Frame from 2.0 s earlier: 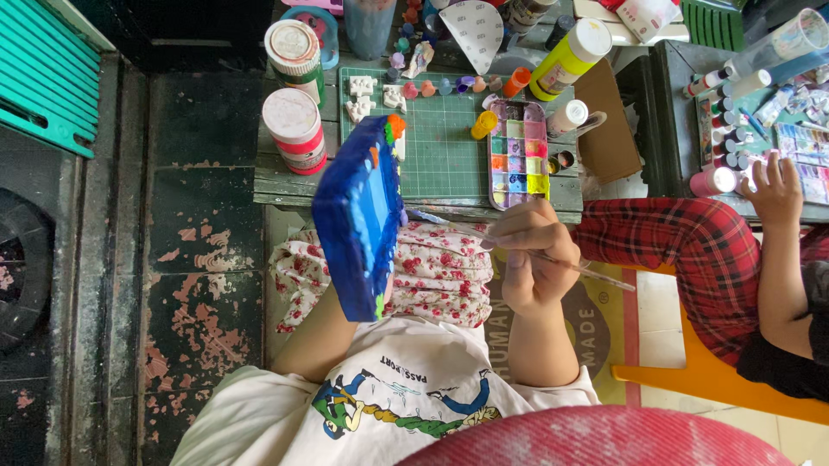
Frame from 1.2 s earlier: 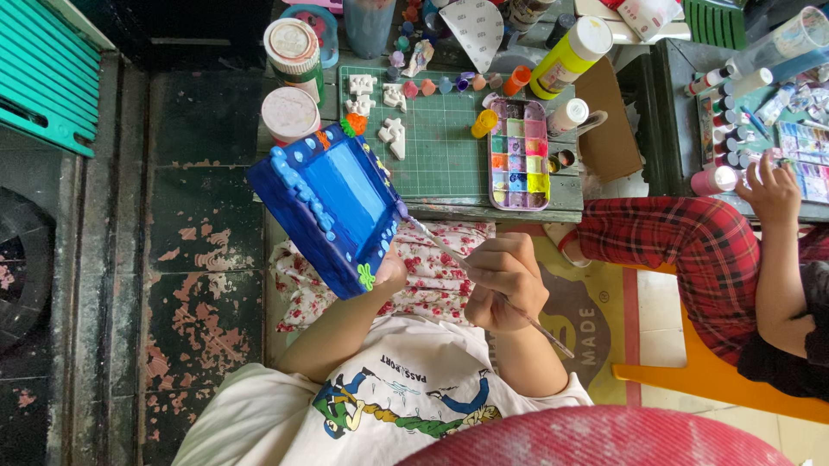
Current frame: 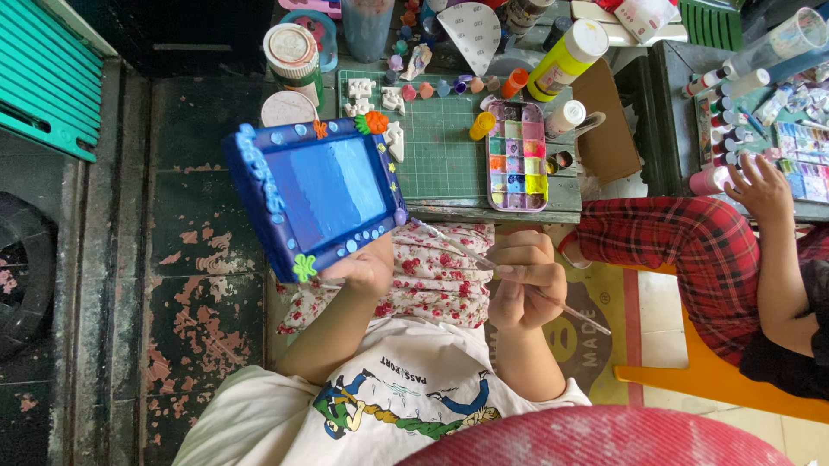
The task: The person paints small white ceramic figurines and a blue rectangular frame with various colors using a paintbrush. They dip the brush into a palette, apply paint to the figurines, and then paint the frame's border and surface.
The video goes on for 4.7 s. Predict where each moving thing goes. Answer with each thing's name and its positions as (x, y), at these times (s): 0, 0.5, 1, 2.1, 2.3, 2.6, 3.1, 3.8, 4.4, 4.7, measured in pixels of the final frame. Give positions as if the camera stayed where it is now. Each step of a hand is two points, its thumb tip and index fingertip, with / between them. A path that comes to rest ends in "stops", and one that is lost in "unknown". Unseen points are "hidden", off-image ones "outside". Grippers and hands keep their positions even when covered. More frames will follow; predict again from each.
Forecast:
blue decorated rectangular frame: (319, 194) (328, 170) (333, 163) (344, 167) (345, 164) (343, 154) (320, 134) (312, 129) stops
thin paintbrush: (510, 274) (503, 271) (491, 283) (508, 278) (508, 279) (547, 243) (546, 170) (501, 95) (500, 75) (495, 73)
left hand: (327, 275)/(329, 194) (302, 243)/(322, 174) (297, 235)/(321, 171) (297, 238)/(328, 172) (291, 232)/(327, 170) (287, 213)/(324, 156) (267, 187)/(308, 130) (262, 177)/(298, 128) stops
right hand: (512, 274)/(511, 268) (498, 265)/(500, 261) (483, 275)/(484, 275) (500, 269)/(500, 267) (496, 270)/(497, 270) (556, 247)/(552, 243) (555, 174)/(553, 173) (498, 102)/(498, 93) (493, 79)/(495, 70) (487, 77)/(487, 66)

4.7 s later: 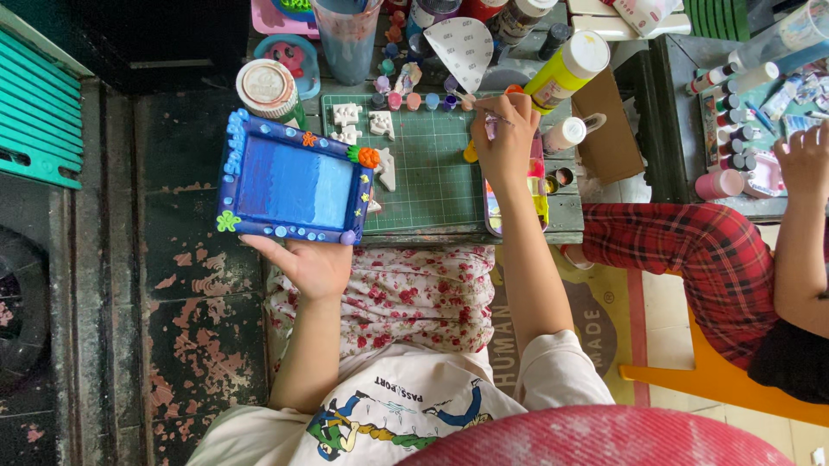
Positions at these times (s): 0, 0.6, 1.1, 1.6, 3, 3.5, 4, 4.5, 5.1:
blue decorated rectangular frame: (297, 183) (304, 172) (318, 211) (316, 220) (313, 219) stops
thin paintbrush: (487, 111) (553, 203) (523, 339) (504, 365) (506, 358) (509, 358) (505, 361) (509, 363) (512, 360)
left hand: (244, 240)/(278, 180) (257, 249)/(287, 177) (269, 300)/(298, 222) (266, 311)/(297, 227) (264, 314)/(297, 227) (264, 314)/(296, 225) (261, 316)/(295, 226) stops
right hand: (478, 115)/(478, 105) (574, 210)/(568, 209) (545, 353)/(545, 341) (520, 376)/(522, 360) (520, 369)/(525, 354) (525, 375)/(527, 356) (517, 374)/(522, 359) (524, 374)/(528, 357) (526, 378)/(528, 358)

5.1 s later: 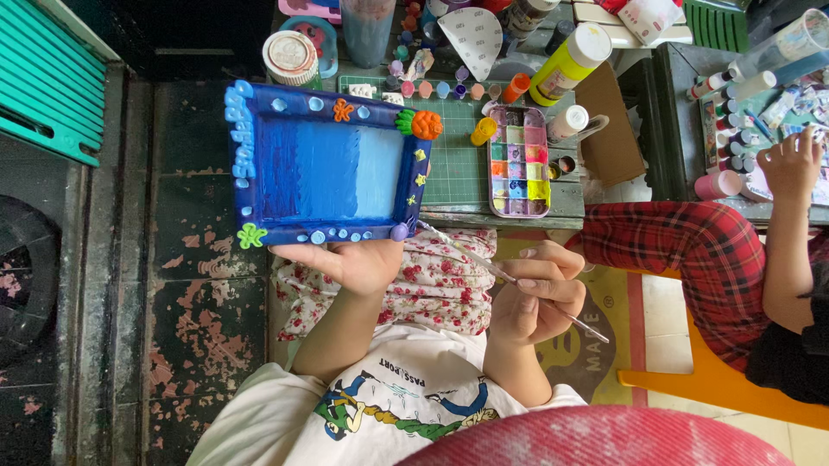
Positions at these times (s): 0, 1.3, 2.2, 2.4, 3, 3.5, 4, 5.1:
left hand: (276, 252)/(315, 174) (287, 252)/(303, 183) (275, 251)/(306, 173) (354, 250)/(284, 214) (375, 245)/(289, 235) (280, 250)/(304, 178) (272, 253)/(298, 175) (272, 253)/(304, 172)

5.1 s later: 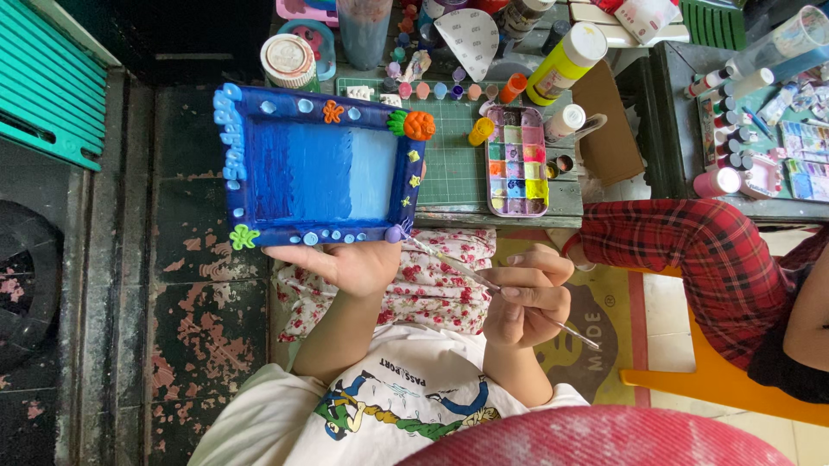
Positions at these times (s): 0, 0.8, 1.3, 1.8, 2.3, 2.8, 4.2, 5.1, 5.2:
blue decorated rectangular frame: (320, 168) (311, 170) (313, 170) (313, 170) (313, 170) (312, 170) (353, 150) (358, 157) (358, 157)
thin paintbrush: (501, 291) (496, 293) (501, 289) (502, 288) (504, 291) (499, 295) (513, 305) (509, 311) (506, 308)
left hand: (270, 252)/(301, 172) (267, 254)/(296, 165) (269, 254)/(296, 169) (267, 253)/(294, 166) (266, 252)/(295, 162) (269, 252)/(294, 169) (276, 200)/(339, 131) (279, 215)/(336, 148) (279, 215)/(336, 149)
right hand: (512, 302)/(516, 289) (509, 302)/(512, 292) (515, 300)/(518, 290) (515, 300)/(518, 288) (515, 300)/(518, 292) (513, 304)/(515, 293) (525, 318)/(528, 306) (515, 316)/(516, 307) (511, 315)/(513, 306)

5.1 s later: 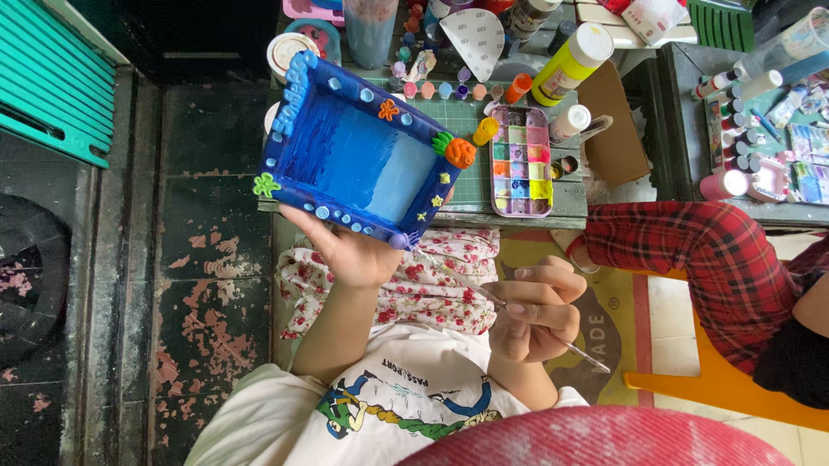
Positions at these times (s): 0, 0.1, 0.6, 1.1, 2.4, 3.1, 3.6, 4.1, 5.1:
blue decorated rectangular frame: (363, 154) (362, 155) (364, 157) (364, 159) (364, 163) (394, 221) (400, 224) (399, 225) (361, 138)
thin paintbrush: (512, 308) (508, 305) (520, 303) (524, 299) (533, 299) (529, 288) (521, 301) (531, 296) (536, 281)
left hand: (284, 211)/(341, 145) (283, 211)/(341, 146) (286, 216)/(338, 149) (287, 219)/(338, 155) (296, 239)/(332, 160) (336, 232)/(384, 145) (344, 183)/(405, 111) (344, 189)/(403, 118) (292, 182)/(350, 128)
right hand: (517, 314)/(519, 305) (513, 313)/(515, 303) (530, 315)/(532, 301) (531, 303)/(536, 292) (548, 307)/(552, 295) (533, 285)/(541, 278) (518, 297)/(530, 291) (536, 295)/(548, 287) (553, 293)/(558, 283)

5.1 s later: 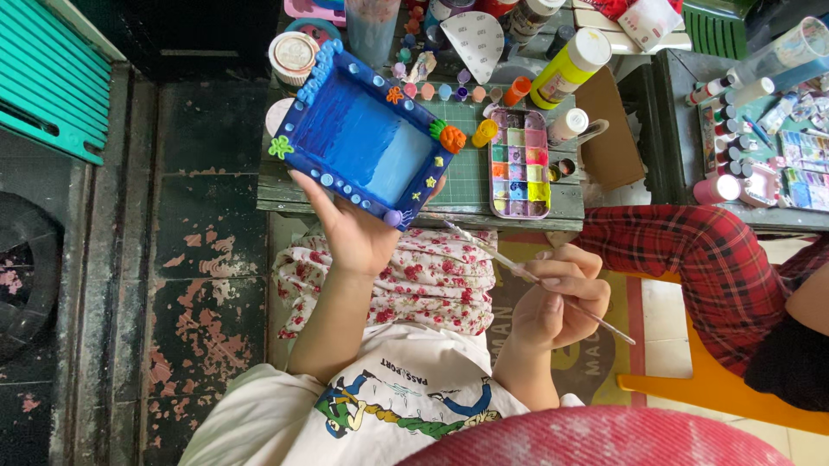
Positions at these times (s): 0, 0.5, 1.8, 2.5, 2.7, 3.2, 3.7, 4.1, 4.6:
blue decorated rectangular frame: (364, 137) (374, 146) (378, 148) (379, 147) (380, 148) (379, 149) (381, 144) (394, 151) (411, 164)
thin paintbrush: (538, 281) (508, 286) (497, 290) (501, 287) (497, 290) (495, 293) (529, 281) (541, 263) (538, 231)
left hand: (295, 180)/(353, 127) (304, 164)/(373, 127) (306, 167)/(380, 131) (310, 166)/(379, 128) (308, 167)/(377, 130) (310, 170)/(373, 132) (311, 166)/(371, 129) (329, 170)/(377, 139) (349, 160)/(396, 145)
right hand: (554, 293)/(559, 283) (519, 293)/(525, 286) (501, 293)/(505, 288) (503, 286)/(507, 284) (495, 286)/(502, 286) (492, 287)/(499, 287) (540, 293)/(542, 284) (565, 275)/(564, 271) (564, 239)/(555, 238)

